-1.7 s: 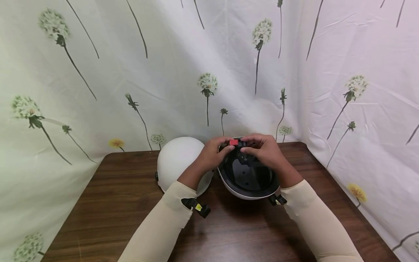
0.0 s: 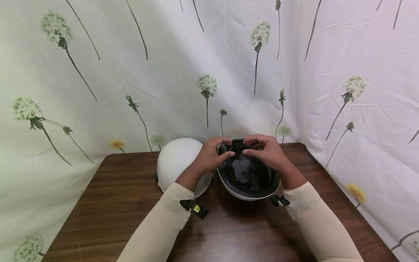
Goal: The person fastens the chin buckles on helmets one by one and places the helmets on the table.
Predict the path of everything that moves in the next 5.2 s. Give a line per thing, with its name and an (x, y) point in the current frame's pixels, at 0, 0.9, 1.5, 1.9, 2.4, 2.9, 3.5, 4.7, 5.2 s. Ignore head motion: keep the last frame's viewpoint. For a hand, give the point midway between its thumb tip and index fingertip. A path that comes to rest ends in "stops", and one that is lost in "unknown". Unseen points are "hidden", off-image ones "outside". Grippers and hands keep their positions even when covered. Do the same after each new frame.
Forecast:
white helmet with black lining: (248, 170) (249, 169) (249, 170) (249, 170) (249, 169) (252, 168) (255, 167) (260, 167) (260, 168)
left hand: (224, 147) (219, 150) (218, 154) (218, 158) (219, 160) (222, 162) (225, 165) (232, 169) (234, 151)
right hand: (236, 146) (246, 151) (254, 153) (255, 154) (256, 154) (259, 150) stops

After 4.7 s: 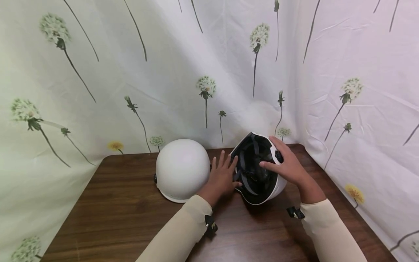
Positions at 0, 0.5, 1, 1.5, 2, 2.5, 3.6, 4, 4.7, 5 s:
white helmet with black lining: (259, 168) (259, 169) (259, 169) (260, 169) (260, 169) (261, 169) (261, 169) (262, 165) (269, 164) (270, 166)
left hand: (231, 170) (233, 151) (252, 144) (258, 143) (257, 143) (257, 143) (256, 144) (254, 142) (247, 145) (244, 146)
right hand: (257, 149) (257, 149) (256, 149) (256, 150) (261, 150) (270, 148) (270, 154) (270, 150) stops

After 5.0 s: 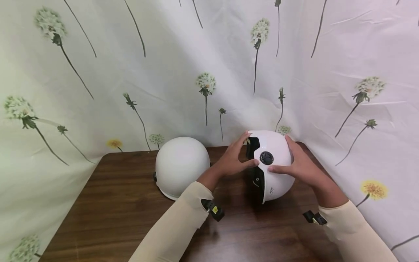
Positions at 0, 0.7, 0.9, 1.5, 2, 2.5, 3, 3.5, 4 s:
white helmet with black lining: (270, 164) (264, 163) (263, 163) (260, 164) (246, 168) (245, 166) (243, 164) stops
left hand: (245, 145) (233, 156) (231, 158) (228, 159) (232, 162) (233, 160) (230, 157) unknown
right hand: (268, 149) (257, 156) (254, 160) (258, 167) (246, 176) (242, 173) (240, 170) (237, 167) (237, 167)

